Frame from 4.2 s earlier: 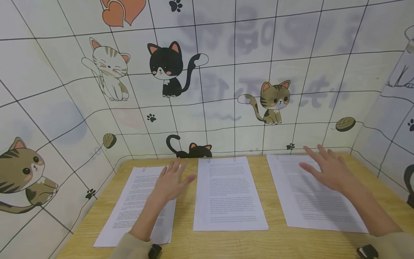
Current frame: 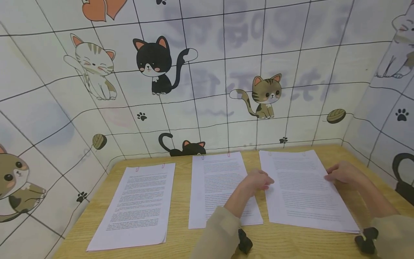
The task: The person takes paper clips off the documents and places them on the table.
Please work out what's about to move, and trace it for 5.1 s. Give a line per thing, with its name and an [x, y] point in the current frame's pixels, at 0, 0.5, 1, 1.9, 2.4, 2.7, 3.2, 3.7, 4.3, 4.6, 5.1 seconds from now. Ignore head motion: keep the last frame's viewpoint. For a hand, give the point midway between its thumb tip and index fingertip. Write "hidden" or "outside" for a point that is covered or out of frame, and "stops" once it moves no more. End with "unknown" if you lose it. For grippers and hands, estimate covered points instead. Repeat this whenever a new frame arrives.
stack of printed pages: [301, 188] [301, 185] [302, 179] [305, 178] [298, 175] [290, 173] [277, 173] [256, 174] [240, 181] [235, 183] [235, 185]
yellow paper clip: hidden [270, 151] [268, 145] [270, 138] [265, 133] [258, 130] [244, 126] [227, 128] [214, 133] [208, 135] [207, 137]
yellow paper clip: hidden [304, 146] [305, 137] [308, 134] [303, 130] [297, 125] [284, 122] [270, 123] [257, 130] [254, 131] [254, 133]
left hand: [275, 180] [272, 179] [274, 178] [278, 178] [272, 175] [263, 173] [247, 173] [227, 178] [212, 182] [209, 183] [208, 185]

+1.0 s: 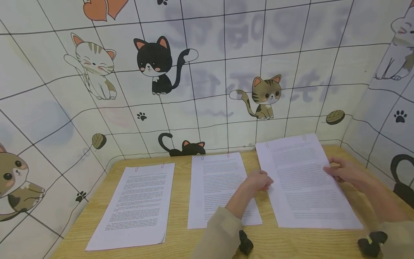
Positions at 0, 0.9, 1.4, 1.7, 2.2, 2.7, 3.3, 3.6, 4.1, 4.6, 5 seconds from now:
stack of printed pages: [301, 180] [304, 178] [297, 176] [289, 174] [276, 174] [256, 175] [239, 181] [235, 183] [235, 185] [234, 186] [233, 191]
yellow paper clip: [267, 145] [269, 138] [264, 133] [257, 130] [244, 127] [227, 129] [214, 133] [208, 136] [207, 137] [205, 139] [202, 148]
yellow paper clip: [304, 138] [307, 135] [302, 130] [297, 126] [284, 123] [270, 124] [257, 130] [254, 131] [254, 134] [252, 136] [249, 139]
left hand: [274, 178] [277, 178] [271, 175] [262, 174] [246, 173] [227, 178] [212, 183] [208, 183] [208, 186] [206, 181] [199, 170]
right hand: [327, 168] [329, 164] [321, 162] [314, 158] [303, 159] [284, 163] [267, 170] [264, 171] [264, 172] [262, 173] [260, 175]

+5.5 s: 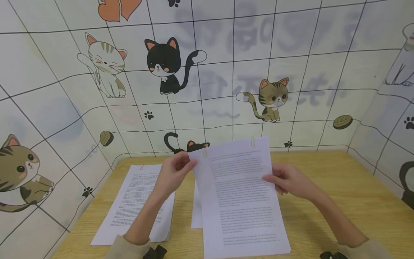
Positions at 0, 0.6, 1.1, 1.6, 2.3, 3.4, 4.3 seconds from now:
yellow paper clip: [205, 152] [201, 158] [200, 161] [198, 161] [188, 151] hidden hidden
left hand: [199, 162] [202, 159] [202, 161] [199, 158] [190, 152] [190, 177] [186, 194]

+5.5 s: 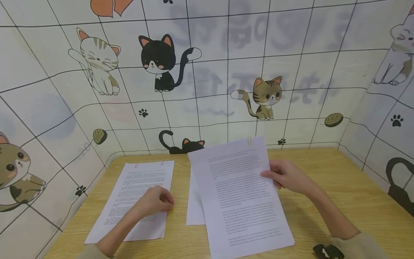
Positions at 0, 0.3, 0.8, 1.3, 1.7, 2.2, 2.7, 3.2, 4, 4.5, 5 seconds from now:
left hand: [175, 207] [175, 204] [179, 190] [184, 176] [186, 166] [193, 160] [210, 155] [225, 149] [244, 138] [251, 143] [250, 143]

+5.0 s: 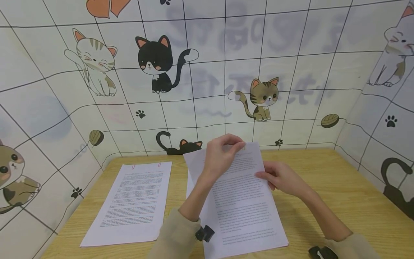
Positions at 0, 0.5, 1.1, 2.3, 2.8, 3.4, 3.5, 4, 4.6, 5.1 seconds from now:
yellow paper clip: [244, 146] [239, 142] [231, 140] hidden hidden hidden hidden hidden hidden hidden
left hand: [247, 144] [241, 139] [233, 138] [211, 157] [200, 166] [189, 176] [188, 177] [184, 187] [179, 201] [178, 209]

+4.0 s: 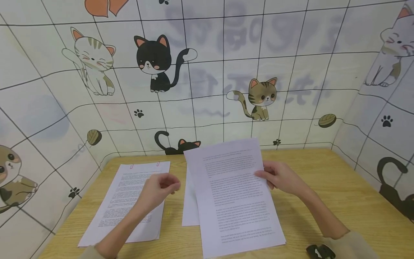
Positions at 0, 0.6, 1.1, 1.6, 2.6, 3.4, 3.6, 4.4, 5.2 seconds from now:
stack of printed pages: [232, 196] [232, 195] [231, 196] [231, 196] [232, 194] [232, 188] [234, 185] [232, 174] [242, 168]
left hand: [182, 186] [178, 200] [176, 208] [175, 210] [183, 190] [197, 177] [200, 179] [202, 175] [212, 170]
right hand: [256, 175] [256, 175] [256, 175] [256, 175] [256, 174] [259, 169] [260, 167] [265, 166] [275, 165]

